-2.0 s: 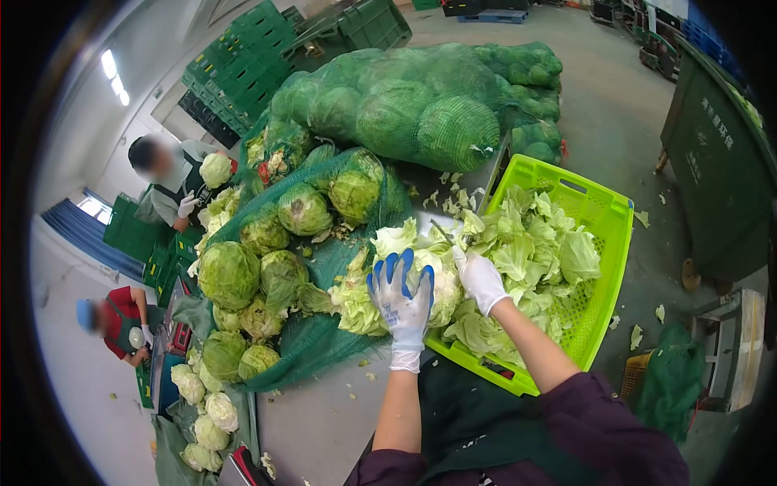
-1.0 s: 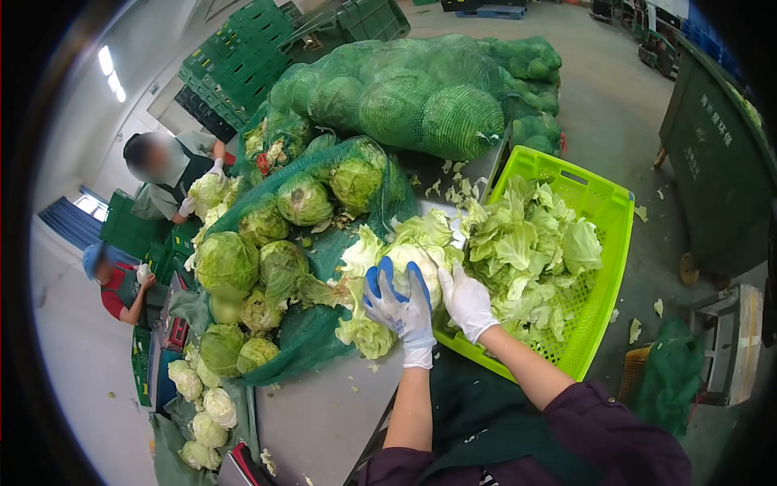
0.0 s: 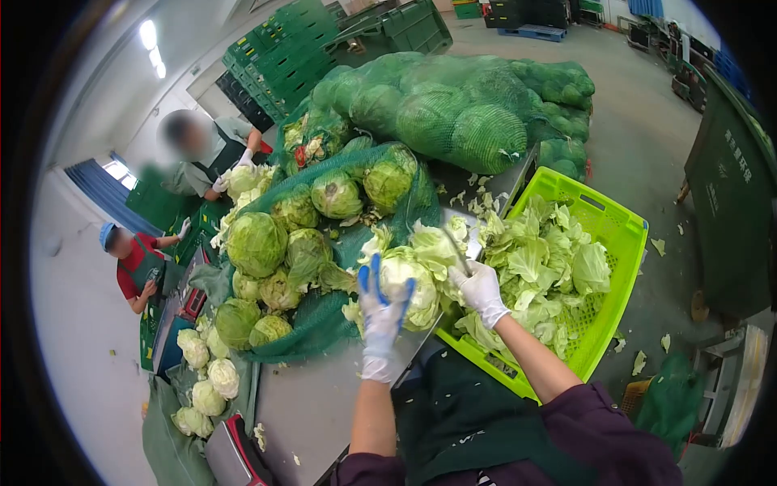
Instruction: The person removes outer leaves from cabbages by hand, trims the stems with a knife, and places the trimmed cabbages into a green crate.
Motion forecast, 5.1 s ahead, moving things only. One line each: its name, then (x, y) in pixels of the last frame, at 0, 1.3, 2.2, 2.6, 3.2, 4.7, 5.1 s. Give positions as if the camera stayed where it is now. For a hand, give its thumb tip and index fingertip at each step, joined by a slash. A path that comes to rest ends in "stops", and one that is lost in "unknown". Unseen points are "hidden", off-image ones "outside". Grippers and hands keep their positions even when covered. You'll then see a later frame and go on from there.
pale green cabbage: (404, 289) (421, 304) (427, 303) (417, 295) (391, 298) (411, 277) (422, 280)
trimming knife: (459, 253) (471, 241) (447, 250) (472, 237) (506, 242) (481, 238) (448, 254)
left hand: (410, 287)/(380, 263) (425, 340)/(421, 313) (436, 331)/(429, 293) (434, 311)/(415, 280) (381, 298)/(365, 275) (411, 299)/(383, 262) (419, 307)/(395, 262)
right hand: (455, 266)/(460, 273) (462, 258)/(484, 237) (438, 261)/(457, 271) (463, 252)/(471, 263) (485, 264)/(500, 247) (478, 257)/(481, 257) (437, 295)/(448, 238)

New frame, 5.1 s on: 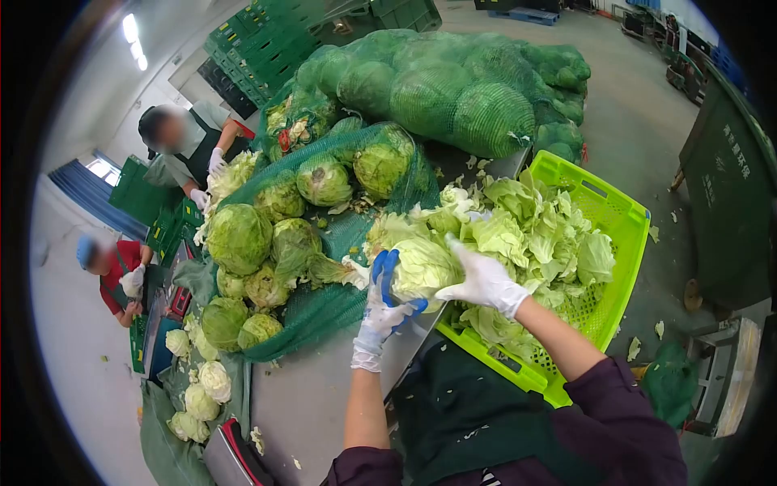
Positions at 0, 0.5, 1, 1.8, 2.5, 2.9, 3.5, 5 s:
pale green cabbage: (424, 275) (427, 276) (436, 280) (401, 302) (421, 326) (301, 355) (183, 378) hidden
large leafy green cabbage: (239, 238) (239, 238) (239, 238) (239, 238) (239, 238) (239, 238) (239, 238) (383, 281)
trimming knife: (452, 245) (482, 216) (485, 218) (493, 242) (525, 217) hidden hidden (597, 228)
bunch of loose cabbage leaves: (439, 231) (439, 231) (439, 231) (439, 231) (439, 231) (439, 231) (439, 231) (562, 219)
left hand: (420, 304)/(393, 255) (433, 309)/(403, 256) (442, 314)/(422, 261) (389, 312)/(361, 285) (376, 342)/(404, 310) (279, 388)/(291, 350) (176, 385)/(181, 375) (422, 322)/(433, 303)
right hand: (440, 291)/(452, 228) (468, 245)/(481, 225) (472, 240)/(477, 242) (489, 249)/(497, 251) (496, 242)/(488, 253) (499, 245)/(510, 222) (531, 264)/(537, 250) (598, 235)/(604, 254)

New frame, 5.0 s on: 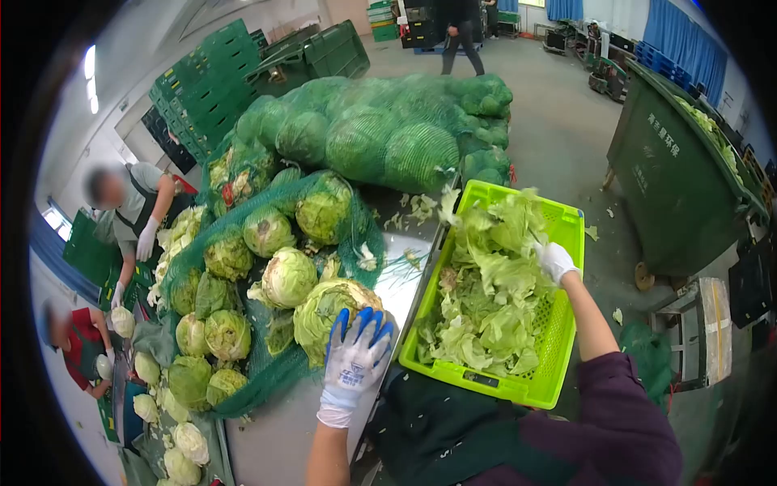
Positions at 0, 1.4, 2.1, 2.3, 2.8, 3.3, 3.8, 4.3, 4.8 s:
large leafy green cabbage: (339, 321) (364, 312) (369, 310) (367, 310) (362, 305) (388, 313) (395, 301) (369, 294) (351, 306)
trimming knife: (532, 238) (421, 276) (410, 305) (420, 322) (414, 305) (416, 294) (418, 285) (420, 277) (380, 274)
left hand: (383, 352)/(389, 332) (363, 327)/(321, 296) (370, 322)/(335, 294) (359, 319)/(331, 290) (327, 306)/(313, 286) (412, 326)/(368, 300) (414, 303)/(371, 279) (359, 280)/(329, 271) (318, 300)/(307, 287)
right hand: (534, 244)/(543, 261) (437, 309)/(434, 281) (420, 319)/(428, 315) (430, 334)/(435, 328) (419, 315)/(425, 310) (449, 317)/(449, 310) (443, 315)/(442, 307) (411, 296)/(415, 290) (393, 309)/(393, 314)

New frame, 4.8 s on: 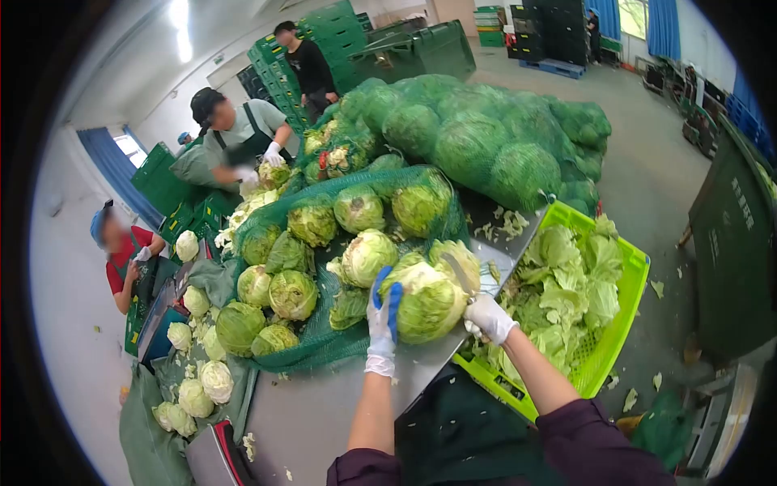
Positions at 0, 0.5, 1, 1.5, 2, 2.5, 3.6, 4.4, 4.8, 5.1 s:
large leafy green cabbage: (426, 300) (453, 294) (445, 312) (460, 306) (429, 314) (447, 307) (432, 299) (436, 312) (423, 309) (440, 301)
trimming knife: (461, 277) (487, 283) (543, 282) (462, 275) (528, 276) (454, 287) (454, 287) (457, 278) (485, 260) (475, 258)
left hand: (399, 286)/(390, 271) (453, 273)/(437, 245) (443, 311)/(416, 273) (467, 305)/(442, 267) (413, 313)/(389, 286) (446, 301)/(425, 276) (415, 292)/(404, 278) (415, 315)/(406, 297) (400, 320)/(388, 303) (440, 336)/(427, 316)
right hand: (464, 313)/(463, 318) (492, 304)/(490, 287) (539, 286)/(550, 278) (471, 281)/(487, 268) (524, 271)/(530, 281) (470, 295)/(479, 271) (464, 305)/(475, 282) (437, 287)/(460, 274) (465, 284)/(479, 280) (465, 293)/(472, 285)

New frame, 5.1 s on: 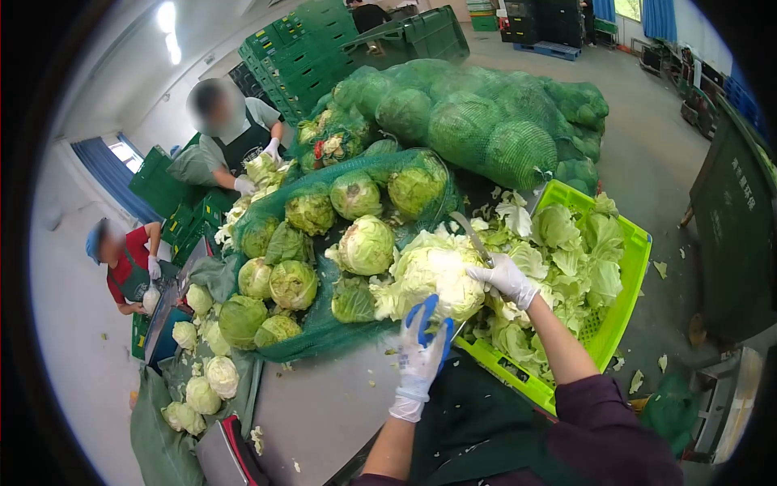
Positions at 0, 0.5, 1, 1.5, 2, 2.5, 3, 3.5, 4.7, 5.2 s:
large leafy green cabbage: (438, 283) (456, 281) (448, 283) (456, 282) (449, 283) (444, 284) (441, 290) (433, 289) (458, 277) (460, 280)
trimming knife: (472, 238) (479, 262) (486, 232) (488, 240) (466, 230) (460, 266) (489, 220) (501, 257) (480, 233) (456, 227)
left hand: (439, 318)/(425, 299) (451, 262)/(443, 250) (433, 266)/(419, 251) (438, 267)/(424, 261) (429, 297)/(420, 282) (444, 266)/(429, 254) (431, 273)/(419, 257) (426, 269)/(416, 255) (465, 278)/(439, 237) (480, 286)/(450, 246)
right hand: (463, 273)/(470, 266) (483, 271)/(497, 262) (494, 251)/(504, 245) (482, 242)/(496, 257) (462, 263)/(472, 264) (471, 275)/(490, 271) (478, 257)/(494, 259) (491, 283)/(498, 288) (470, 242)/(480, 246) (459, 240)/(473, 233)

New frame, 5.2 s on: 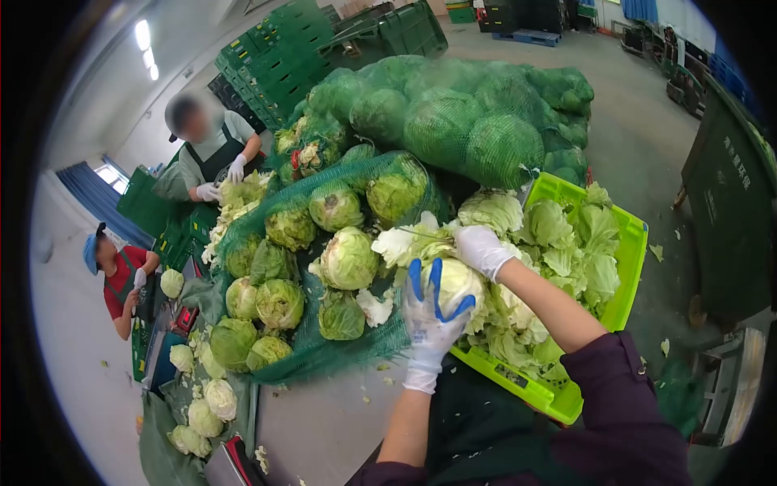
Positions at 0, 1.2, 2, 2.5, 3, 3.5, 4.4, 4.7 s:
large leafy green cabbage: (447, 293) (386, 330) (428, 328) (427, 319) (420, 319) (408, 330) (389, 321) (394, 326)
trimming knife: (439, 234) hidden (445, 292) (458, 282) (437, 275) (433, 271) (427, 264) hidden
left hand: (468, 300)/(432, 260) (350, 350)/(370, 322) (411, 347)/(398, 322) (432, 319)/(412, 298) (441, 325)/(410, 289) (430, 350)/(393, 321) (394, 330)/(363, 299) (408, 341)/(374, 304)
right hand: (444, 248)/(459, 239) (494, 278)/(486, 265) (439, 333)/(451, 286) (450, 305)/(464, 277) (430, 291)/(440, 275) (464, 254)/(474, 256) (433, 294)/(450, 278) (413, 286)/(434, 284)

